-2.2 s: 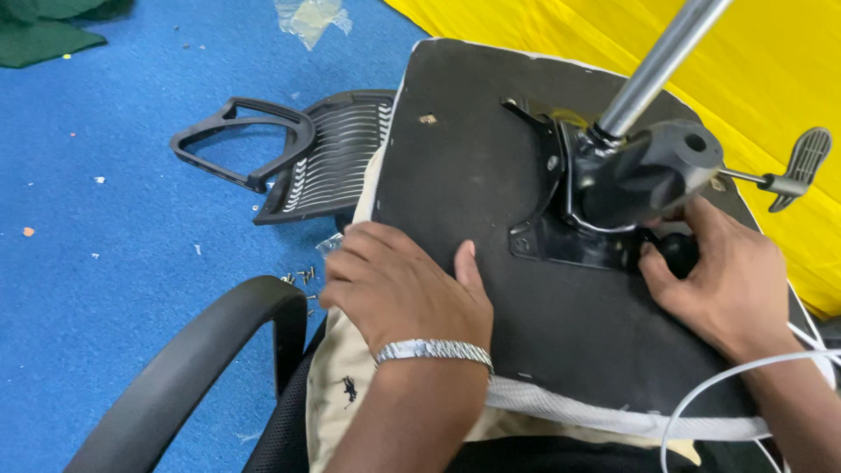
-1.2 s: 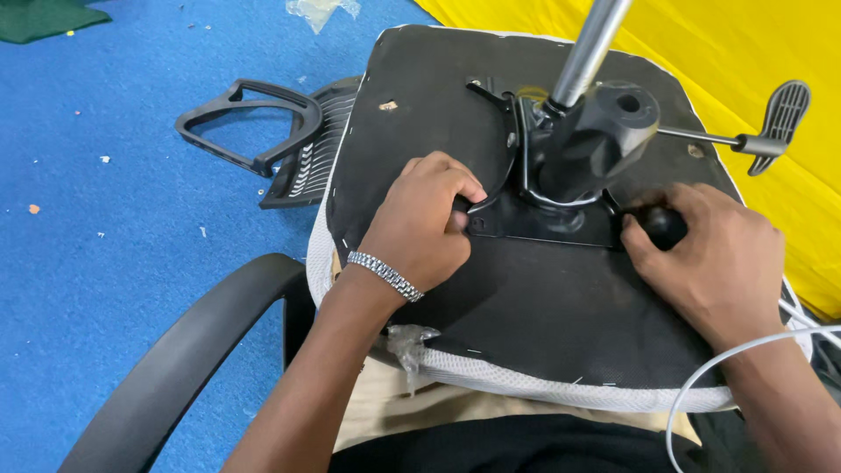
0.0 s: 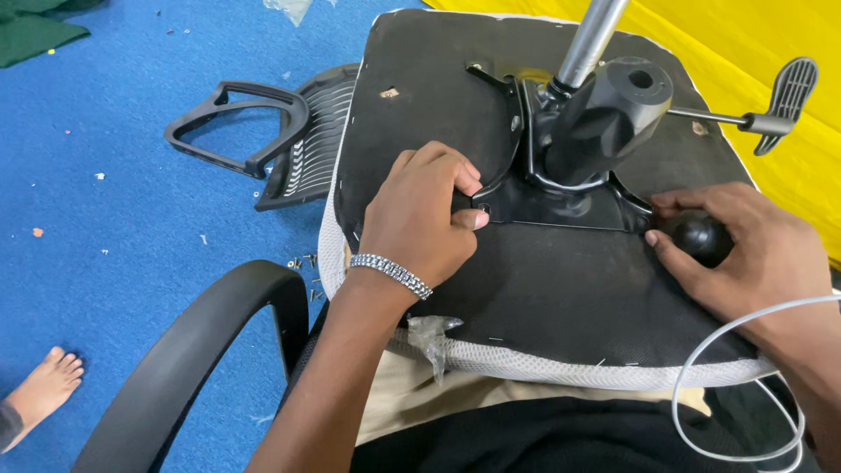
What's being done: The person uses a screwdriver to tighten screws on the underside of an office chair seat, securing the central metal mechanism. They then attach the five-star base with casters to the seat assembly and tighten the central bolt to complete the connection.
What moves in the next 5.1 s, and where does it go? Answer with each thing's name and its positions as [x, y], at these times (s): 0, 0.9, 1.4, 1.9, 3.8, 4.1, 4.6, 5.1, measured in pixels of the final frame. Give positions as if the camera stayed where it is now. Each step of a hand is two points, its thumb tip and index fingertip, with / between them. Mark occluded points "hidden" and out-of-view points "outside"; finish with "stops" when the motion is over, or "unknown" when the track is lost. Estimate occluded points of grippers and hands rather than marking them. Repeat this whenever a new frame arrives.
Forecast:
office chair seat with mechanism and five-star base: [552, 184] [579, 148] [558, 144] [521, 149] [573, 200] [556, 199] [558, 172] [550, 153]
black-handled screwdriver: [694, 236] [704, 253] [707, 248] [690, 258] outside [735, 66] [673, 90] [631, 106]
left hand: [475, 219]/[468, 194] [471, 214]/[468, 188] [479, 214]/[478, 186] [479, 214]/[475, 189] outside/[635, 2] [651, 3]/[637, 8] [647, 2]/[632, 8] [612, 41]/[602, 53]
right hand: [650, 237]/[663, 201] [655, 253]/[667, 226] [667, 245]/[677, 211] [627, 249]/[662, 202] [764, 92]/[765, 81] outside/[780, 6] unknown

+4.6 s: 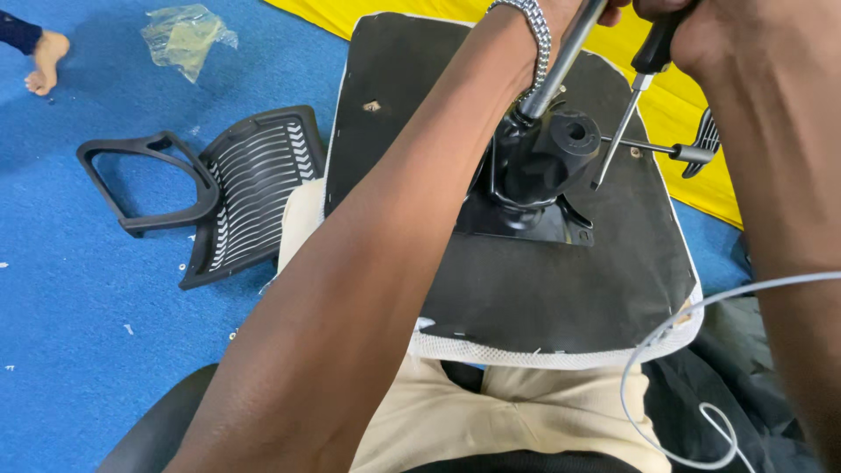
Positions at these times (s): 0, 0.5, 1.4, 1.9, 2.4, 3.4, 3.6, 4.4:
office chair seat with mechanism and five-star base: [519, 191] [512, 176] [455, 158] [457, 157] [454, 174] [424, 204] stops
black-handled screwdriver: [619, 109] [579, 118] hidden hidden [524, 245] [446, 304] [417, 319] [367, 246]
left hand: [582, 13]/[568, 17] [550, 48]/[541, 58] [474, 114]/[492, 128] [479, 132]/[492, 145] [450, 211]/[461, 214] [437, 313]/[437, 321] [395, 329]/[404, 315] [291, 310]/[302, 307]

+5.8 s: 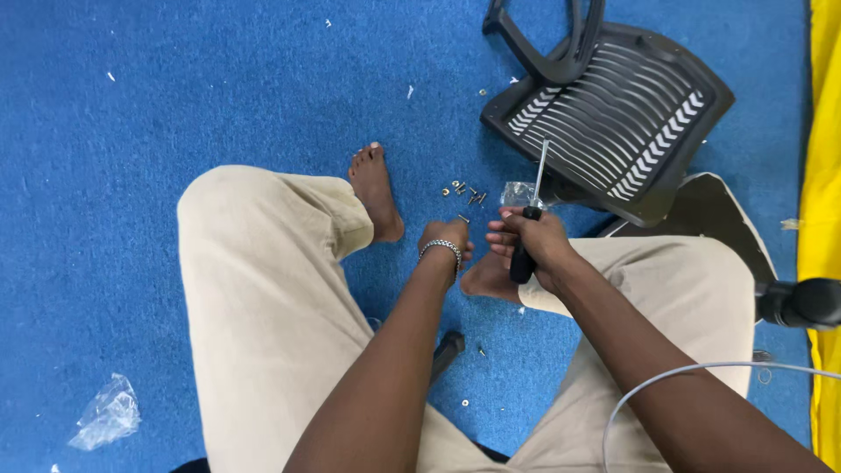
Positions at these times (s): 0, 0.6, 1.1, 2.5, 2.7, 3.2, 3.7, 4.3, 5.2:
black-handled screwdriver: [531, 215] [502, 176] [491, 178] [500, 199] [505, 199] [493, 197] [489, 200] [517, 208] [607, 287]
small bunch of metal screws: hidden hidden hidden [474, 194] [474, 196] [470, 195] [465, 195] [486, 198] [565, 250]
single metal screw: hidden hidden hidden hidden [480, 202] [480, 197] [470, 200] [491, 201] [570, 255]
left hand: [461, 224]/[467, 239] [452, 184]/[457, 193] [456, 180]/[451, 170] [476, 192]/[475, 194] [473, 190]/[471, 193] [464, 195]/[464, 193] [456, 192]/[469, 187] [485, 194]/[491, 187] [565, 251]/[572, 248]
right hand: [508, 214]/[501, 212] [487, 177]/[482, 176] [477, 181]/[481, 172] [485, 196]/[488, 192] [491, 200]/[495, 196] [478, 199]/[481, 197] [473, 196]/[474, 198] [495, 195]/[494, 201] [579, 269]/[582, 262]

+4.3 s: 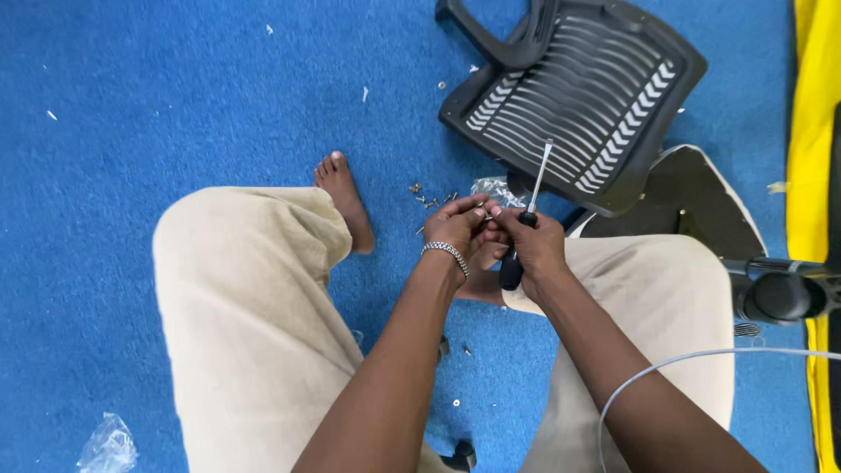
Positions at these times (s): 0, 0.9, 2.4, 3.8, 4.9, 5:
office chair seat with mechanism and five-star base: [696, 223] [696, 223] [696, 223] [696, 223] [721, 217] [718, 215]
black-handled screwdriver: [527, 219] [699, 322] outside outside outside outside
small bunch of metal screws: [482, 213] [611, 270] [719, 354] [675, 322] hidden hidden
single metal screw: [490, 215] [621, 276] hidden hidden hidden hidden
left hand: [481, 208]/[486, 198] [612, 271]/[619, 265] [783, 318]/[762, 336] [728, 291]/[722, 307] [782, 117]/[773, 176] [764, 124]/[771, 182]
right hand: [495, 209]/[495, 215] [650, 303]/[648, 289] outside/[831, 400] [836, 391]/[800, 371] outside outside

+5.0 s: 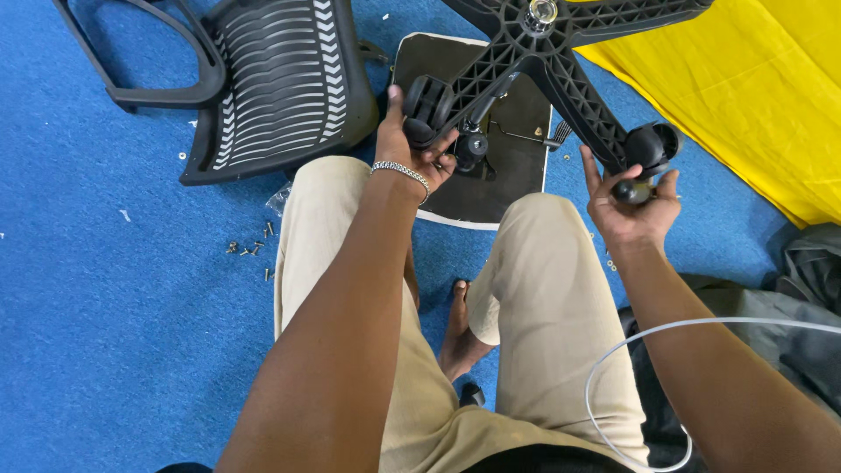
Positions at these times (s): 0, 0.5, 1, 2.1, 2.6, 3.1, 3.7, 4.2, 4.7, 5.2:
black-handled screwdriver: [633, 192] [617, 202] [530, 225] [539, 243] [518, 200] [501, 189] [506, 178] [507, 174] [499, 169] [498, 170]
single metal screw: hidden hidden hidden [501, 246] [491, 209] [488, 189] [485, 174] [488, 168] [482, 166] [481, 169]
left hand: [388, 84]/[440, 111] [397, 136]/[440, 134] [495, 201]/[499, 187] [474, 227]/[484, 226] [468, 199]/[479, 204] [463, 188]/[472, 194] [463, 170]/[472, 174] [482, 176]/[487, 175] [482, 186]/[489, 174] [479, 185]/[488, 172]
right hand: [671, 161]/[628, 138] [650, 174]/[597, 156] [512, 218]/[509, 211] [517, 244]/[511, 241] [497, 205]/[493, 206] [482, 193]/[486, 192] [492, 172]/[491, 171] [493, 169]/[493, 168] [484, 167]/[485, 167] [484, 169]/[484, 168]

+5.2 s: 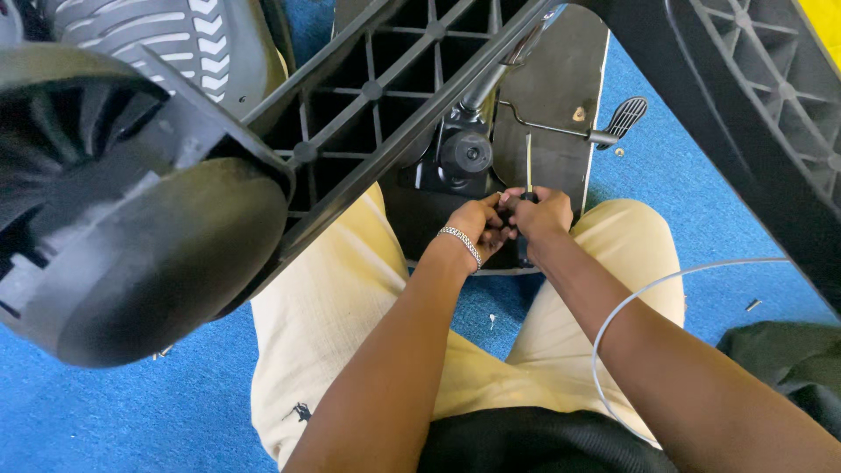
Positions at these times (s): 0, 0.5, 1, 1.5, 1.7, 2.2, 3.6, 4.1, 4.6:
black-handled screwdriver: [528, 201] [535, 204] [545, 247] [560, 250] [562, 249] [557, 241] [554, 211] stops
single metal screw: [501, 196] [508, 202] [516, 209] [516, 209] [516, 209] [516, 209] [505, 200] stops
left hand: [498, 221]/[513, 197] [498, 211]/[510, 207] [529, 222]/[539, 229] [531, 229]/[545, 233] [531, 227]/[545, 231] [529, 223]/[543, 227] [494, 203]/[501, 203] [498, 200]/[505, 198] [499, 201]/[505, 196]
right hand: [505, 200]/[506, 198] [510, 195]/[520, 197] [540, 263]/[555, 242] [563, 260]/[565, 242] [563, 259]/[565, 241] [556, 248]/[561, 231] [558, 226]/[561, 204] [557, 219]/[556, 202] [563, 218]/[560, 200]

